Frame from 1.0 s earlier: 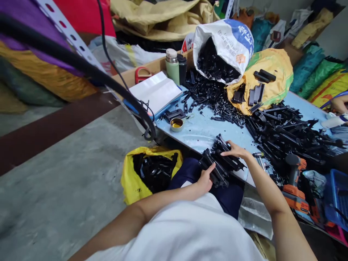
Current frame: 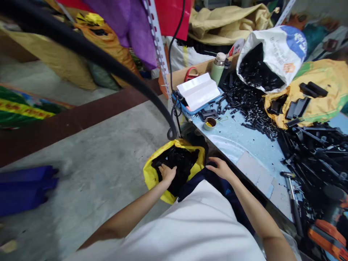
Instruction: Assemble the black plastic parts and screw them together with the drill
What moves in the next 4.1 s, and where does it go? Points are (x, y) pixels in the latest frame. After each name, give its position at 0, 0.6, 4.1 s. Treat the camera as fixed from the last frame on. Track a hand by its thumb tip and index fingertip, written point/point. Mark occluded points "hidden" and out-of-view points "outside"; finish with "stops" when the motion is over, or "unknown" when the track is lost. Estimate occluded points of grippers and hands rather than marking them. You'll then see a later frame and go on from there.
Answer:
left hand: (177, 165)/(167, 158) (215, 131)/(205, 118) unknown
right hand: (206, 166)/(206, 158) (234, 177)/(230, 175) unknown

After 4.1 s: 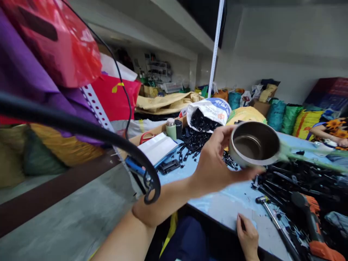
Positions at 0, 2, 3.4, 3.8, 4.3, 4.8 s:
green steel thermos cup: (254, 145) (165, 125) stops
left hand: (262, 181)/(245, 128) (193, 144)/(191, 141) (213, 202)/(215, 196) (214, 202)/(216, 197) (211, 207)/(213, 202) (213, 203)/(215, 199)

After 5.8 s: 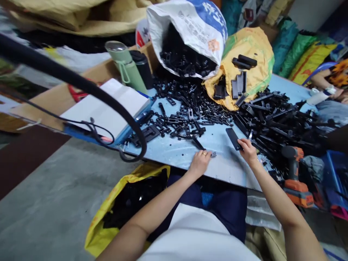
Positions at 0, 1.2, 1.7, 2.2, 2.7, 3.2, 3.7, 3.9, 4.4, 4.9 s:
short black plastic link: (213, 154) (232, 164) (212, 162) hidden hidden hidden hidden hidden hidden hidden
flat black plastic housing: (234, 138) (235, 164) (222, 168) (221, 170) (219, 170) (220, 167) (218, 165) (218, 166) (221, 165) (213, 165)
long forked black plastic arm: hidden hidden hidden (250, 133) (270, 195) (250, 188) (250, 183) (249, 178) (254, 181) (243, 179)
left hand: (210, 158)/(211, 153) (228, 165)/(231, 154) (212, 164)/(211, 154) (216, 165)/(223, 162) (214, 166)/(218, 164) (215, 165)/(216, 163) (212, 164)/(214, 161) (211, 165)/(214, 161) (219, 167)/(221, 162) (232, 177)/(227, 166)
right hand: (240, 148)/(234, 143) (233, 169)/(231, 152) (232, 155)/(230, 149) (245, 140)/(246, 135) (255, 189)/(251, 185) (226, 190)/(224, 184) (231, 176)/(236, 170) (230, 176)/(233, 170) (240, 181)/(237, 173) (231, 181)/(233, 178)

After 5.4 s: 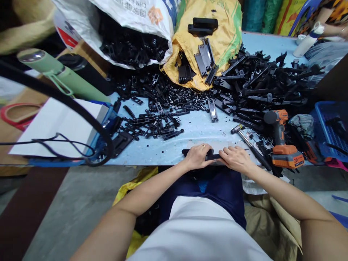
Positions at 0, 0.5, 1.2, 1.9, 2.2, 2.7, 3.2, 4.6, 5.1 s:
flat black plastic housing: (195, 152) (205, 149) (205, 149) (206, 149) (205, 148) (204, 150) (209, 169) (197, 118) (197, 118)
long forked black plastic arm: (217, 156) (221, 155) (223, 154) (223, 154) (223, 154) (222, 153) (222, 171) (198, 123) (198, 123)
short black plastic link: hidden hidden hidden hidden hidden hidden hidden (158, 109) (200, 130)
left hand: (215, 161)/(211, 152) (200, 106)/(205, 105) (189, 141)/(191, 144) (188, 146)/(188, 150) (190, 146)/(189, 150) (195, 154)/(198, 147) (210, 162)/(203, 162) (159, 111)/(157, 107) (198, 131)/(203, 126)
right hand: (217, 159)/(221, 155) (222, 150)/(226, 149) (245, 131)/(241, 129) (223, 142)/(224, 141) (218, 146)/(218, 146) (217, 155)/(214, 149) (226, 179)/(234, 168) (217, 141)/(217, 135) (211, 129)/(206, 122)

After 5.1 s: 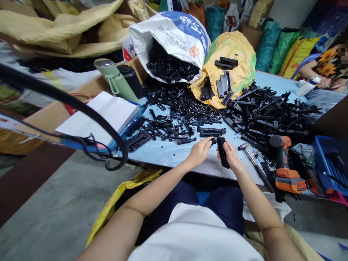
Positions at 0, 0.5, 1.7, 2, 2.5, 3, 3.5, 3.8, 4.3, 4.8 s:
flat black plastic housing: (223, 152) (224, 153) (205, 160) (205, 160) (202, 161) (199, 161) (212, 161) stops
short black plastic link: (213, 141) (218, 150) hidden hidden hidden hidden (204, 168) stops
long forked black plastic arm: hidden hidden (252, 149) (225, 164) (223, 173) (221, 168) (227, 172) (228, 172) (232, 173) (232, 173)
left hand: (212, 142)/(215, 139) (217, 152)/(220, 142) (221, 161)/(220, 146) (222, 157)/(222, 160) (217, 181)/(216, 163) (217, 174)/(214, 163) (218, 120)/(221, 119) (219, 119)/(219, 119) (201, 147)/(203, 149) (198, 152)/(202, 152)
right hand: (223, 142)/(218, 136) (222, 153)/(219, 140) (241, 140)/(242, 139) (224, 170)/(224, 167) (221, 177)/(224, 174) (221, 170)/(224, 168) (228, 175)/(230, 172) (232, 172)/(233, 168) (248, 152)/(248, 154) (226, 160)/(228, 163)

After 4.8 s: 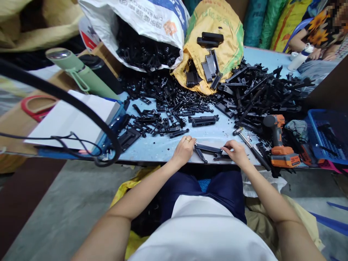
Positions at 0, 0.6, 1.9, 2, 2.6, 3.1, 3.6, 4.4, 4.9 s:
flat black plastic housing: (208, 149) (210, 149) (217, 171) (219, 187) (205, 121) (203, 125) stops
long forked black plastic arm: (226, 158) (226, 158) (230, 172) (236, 196) (209, 126) (203, 129) stops
flat black plastic housing: hidden hidden hidden hidden (222, 105) (221, 126) (223, 137) stops
left hand: (192, 142)/(197, 142) (197, 147)/(200, 145) (215, 161)/(210, 163) (211, 176)/(215, 181) (214, 129)/(211, 121) (177, 122)/(180, 121) (203, 138)/(203, 136) (203, 141)/(203, 137) (204, 139)/(205, 139)
right hand: (222, 146)/(225, 149) (221, 149)/(222, 152) (236, 172)/(237, 168) (241, 186)/(234, 186) (226, 112)/(227, 110) (220, 128)/(222, 123) (208, 135)/(210, 143) (321, 152)/(305, 156) (255, 138)/(257, 132)

